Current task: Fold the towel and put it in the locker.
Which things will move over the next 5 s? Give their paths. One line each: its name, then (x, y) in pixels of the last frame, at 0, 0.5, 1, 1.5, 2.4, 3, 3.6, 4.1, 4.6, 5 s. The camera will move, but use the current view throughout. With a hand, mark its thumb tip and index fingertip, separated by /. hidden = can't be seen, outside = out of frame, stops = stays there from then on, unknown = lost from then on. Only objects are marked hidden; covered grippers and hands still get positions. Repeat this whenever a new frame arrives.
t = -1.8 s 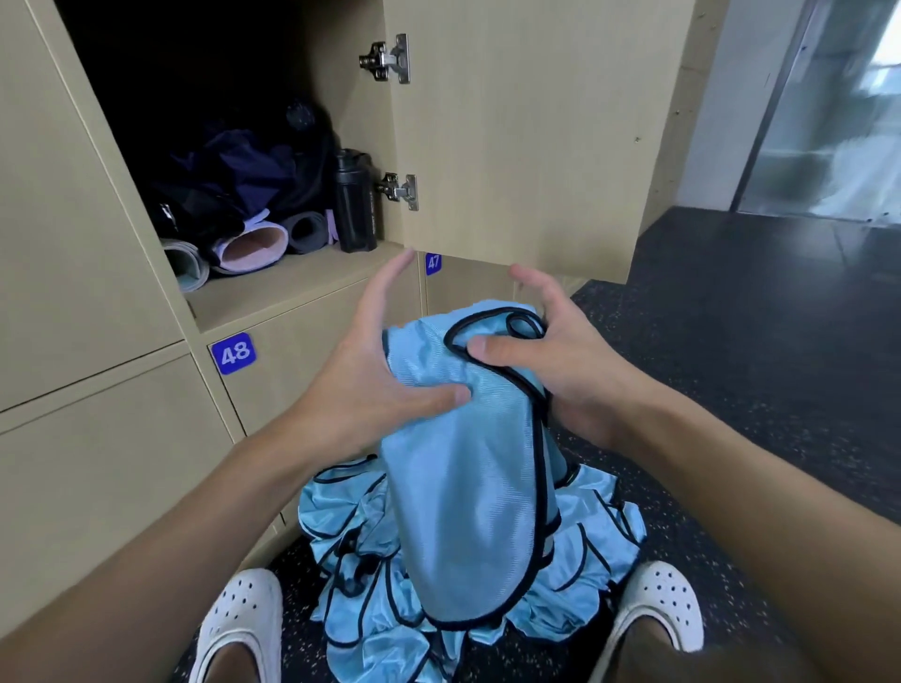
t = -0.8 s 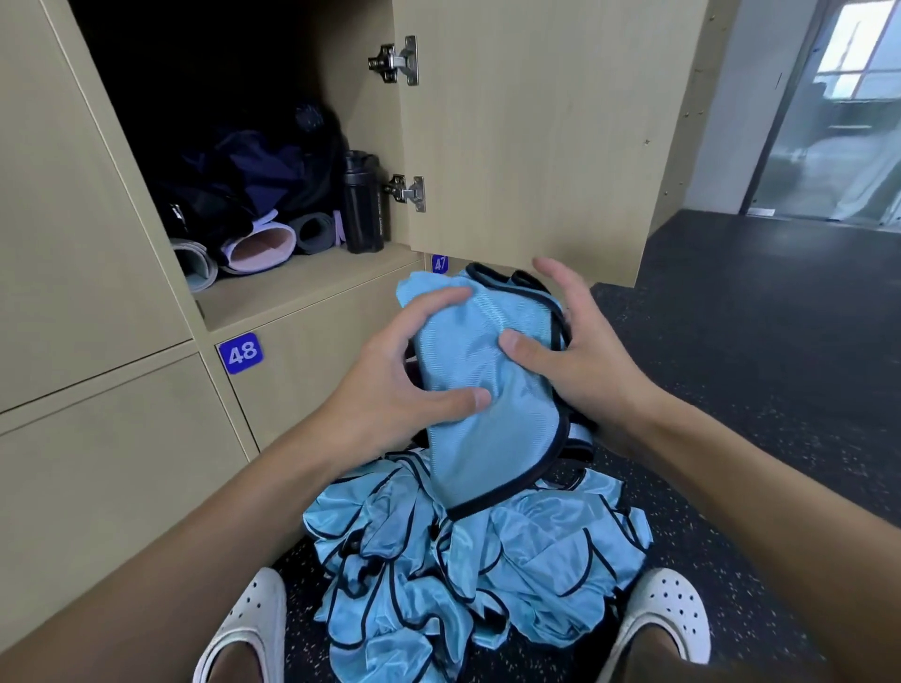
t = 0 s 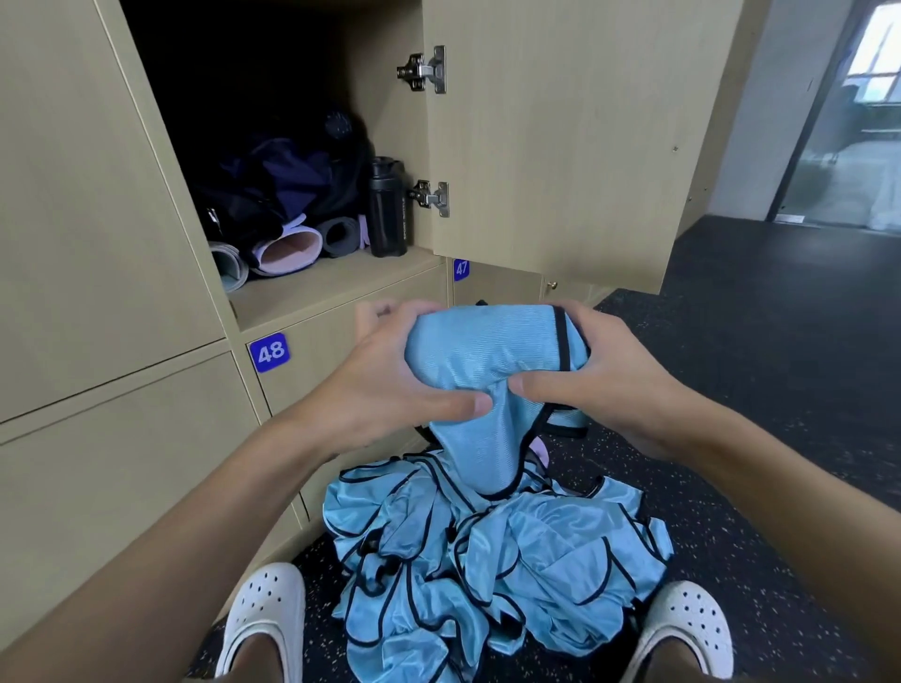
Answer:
light blue cloth with black trim: (493, 373) (463, 351) (392, 270) (337, 245) (339, 255) stops
left hand: (494, 403)/(459, 306) (438, 361)/(430, 319) (387, 267)/(360, 234) (341, 249)/(317, 225) (342, 269)/(329, 238) (327, 251)/(319, 248) (342, 270)/(325, 244) (336, 267)/(316, 239) (382, 346)/(379, 336) (431, 463)/(422, 457)
right hand: (508, 383)/(510, 321) (488, 358)/(481, 291) (407, 274)/(416, 241) (349, 239)/(354, 210) (354, 252)/(359, 237) (340, 254)/(355, 233) (345, 262)/(361, 242) (351, 261)/(366, 234) (399, 356)/(408, 334) (461, 480)/(464, 462)

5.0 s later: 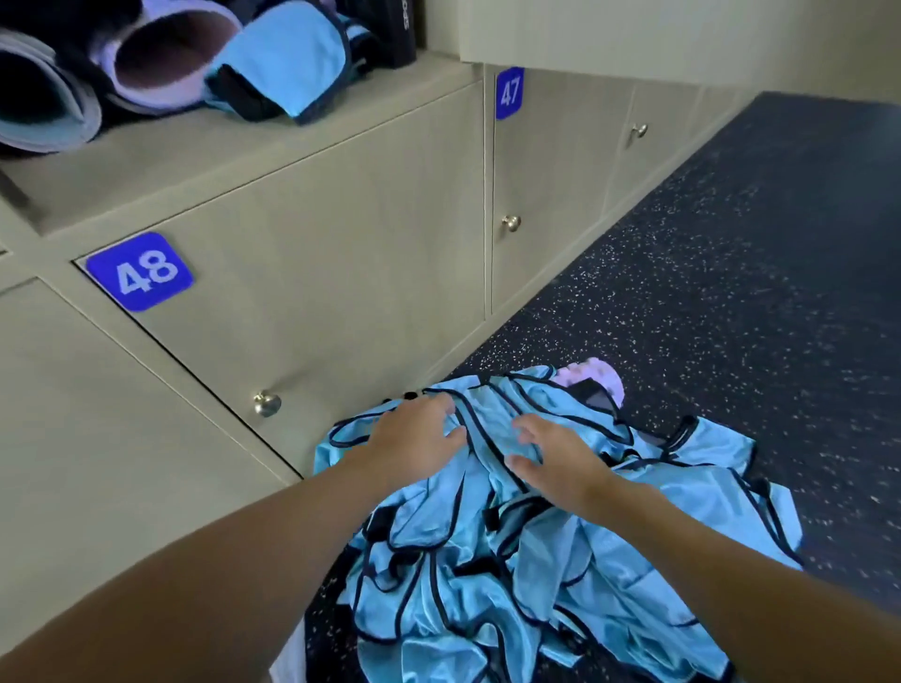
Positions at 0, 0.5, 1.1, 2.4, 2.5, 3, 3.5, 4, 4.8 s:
light blue cloth with black trim: (472, 451) (472, 451) (473, 440) hidden hidden hidden hidden (723, 419) hidden
left hand: (461, 425)/(448, 411) (449, 382)/(443, 381) (446, 385)/(437, 414) outside unknown
right hand: (507, 455)/(510, 420) (495, 438)/(502, 417) (502, 441)/(506, 419) outside outside/(678, 2) (778, 27)/(795, 25) (726, 83)/(735, 119) (718, 127)/(713, 161) (694, 82)/(678, 106)

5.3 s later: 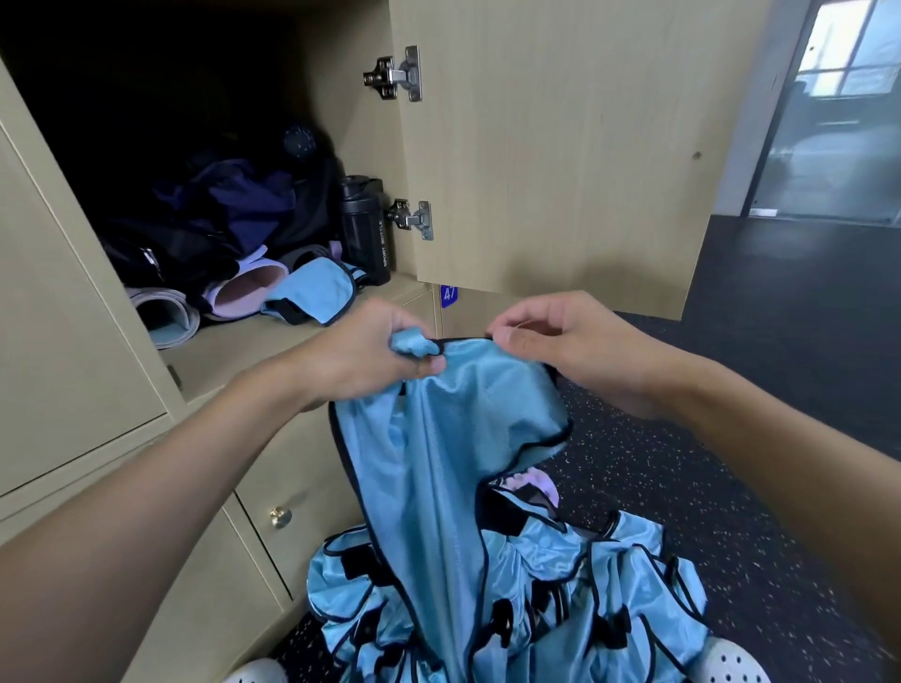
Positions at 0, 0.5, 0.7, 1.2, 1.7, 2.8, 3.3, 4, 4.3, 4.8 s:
light blue cloth with black trim: (429, 486) (428, 495) (420, 493) (424, 498) (442, 490) (503, 422) (484, 417) (486, 419) (505, 440) (523, 452)
left hand: (449, 364)/(430, 370) (455, 349)/(428, 365) (460, 360)/(447, 356) (461, 339)/(456, 343) (473, 312)/(472, 307) (466, 278)/(449, 297) (420, 217)/(425, 230) (408, 246)/(362, 191) (448, 322)/(397, 222) (438, 312)/(388, 228)
right hand: (493, 339)/(486, 348) (494, 345)/(482, 331) (508, 329)/(494, 305) (517, 351)/(471, 331) (466, 347)/(485, 343) (483, 244)/(507, 249) (502, 248)/(518, 209) (488, 305)/(525, 195) (504, 283)/(546, 178) (514, 326)/(539, 215)

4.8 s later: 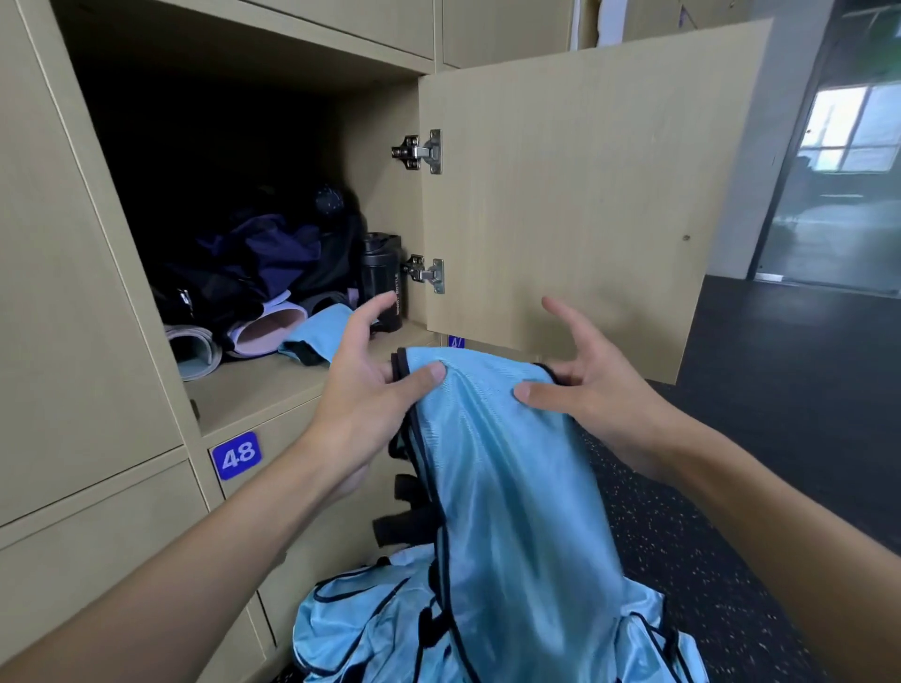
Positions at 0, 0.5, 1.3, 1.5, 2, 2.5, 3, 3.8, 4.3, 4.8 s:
light blue cloth with black trim: (514, 507) (516, 511) (468, 480) (463, 490) (482, 489) (466, 481) (490, 503) (467, 498) (477, 521) (472, 524)
left hand: (443, 370)/(404, 293) (497, 410)/(485, 371) (430, 330)/(428, 308) (428, 324)/(427, 307) (431, 381)/(360, 315) (474, 383)/(386, 317) (464, 394)/(392, 331) (444, 389)/(393, 330) (418, 382)/(410, 349) (431, 423)/(429, 381)
right hand: (511, 387)/(539, 289) (515, 372)/(538, 280) (502, 379)/(548, 298) (465, 432)/(521, 320) (474, 394)/(551, 311) (489, 390)/(551, 294) (498, 385)/(553, 294) (491, 389)/(544, 305) (499, 397)/(541, 313) (527, 382)/(529, 363)

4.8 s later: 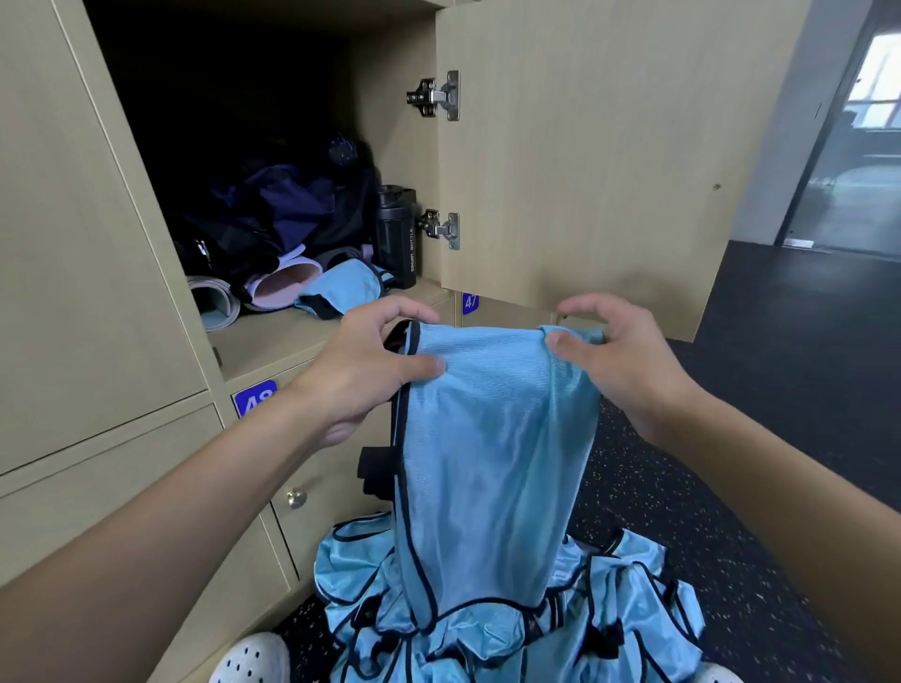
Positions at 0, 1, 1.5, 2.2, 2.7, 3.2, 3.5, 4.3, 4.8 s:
light blue cloth with black trim: (486, 465) (488, 459) (484, 441) (500, 485) (465, 432) (469, 408) (466, 449) (497, 430) (479, 417)
left hand: (447, 368)/(445, 328) (425, 377)/(426, 352) (435, 360)/(393, 384) (521, 369)/(505, 393) (442, 317)/(456, 317) (402, 307)/(400, 295) (396, 325)/(374, 306) (497, 400)/(486, 353) (469, 347)/(454, 329)
right hand: (543, 330)/(546, 313) (541, 365)/(536, 340) (551, 353)/(574, 371) (499, 366)/(483, 381) (483, 396)/(483, 361) (477, 404)/(488, 345) (463, 428)/(452, 345) (503, 356)/(518, 294) (483, 364)/(510, 294)

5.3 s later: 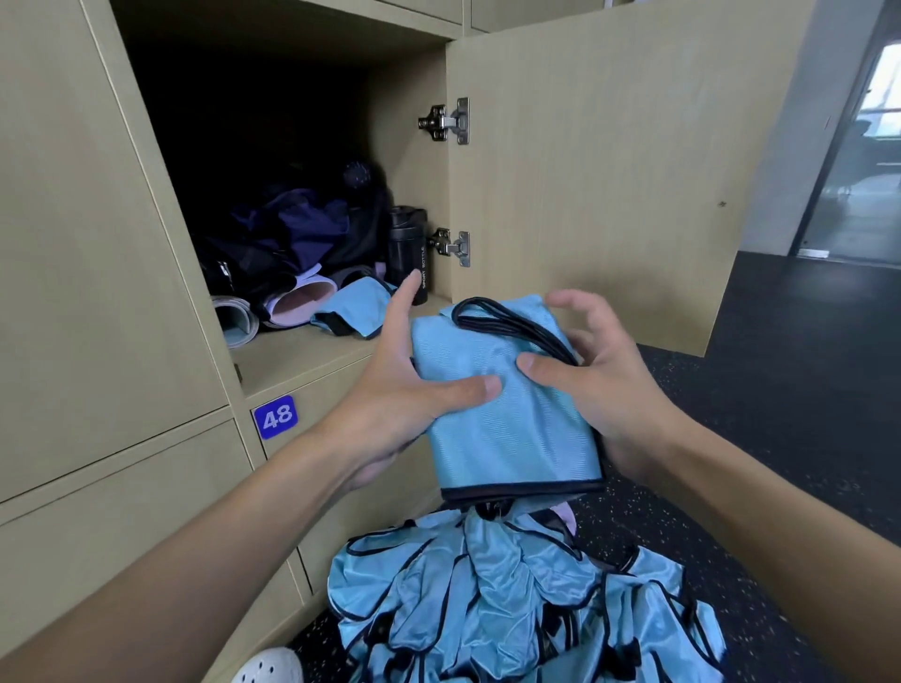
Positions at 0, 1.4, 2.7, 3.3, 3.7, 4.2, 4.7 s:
light blue cloth with black trim: (507, 401) (454, 336) (354, 288) (344, 284) (344, 290) (346, 283) (352, 291)
left hand: (502, 389)/(432, 269) (451, 338)/(414, 280) (343, 297)/(330, 274) (334, 298)/(324, 278) (336, 301)/(329, 290) (341, 297)/(325, 273) (409, 418)/(408, 419)
right hand: (516, 363)/(535, 302) (483, 316)/(501, 280) (353, 300)/(373, 275) (345, 292)/(365, 271) (343, 294)/(363, 270) (355, 290)/(382, 255) (445, 405)/(459, 389)

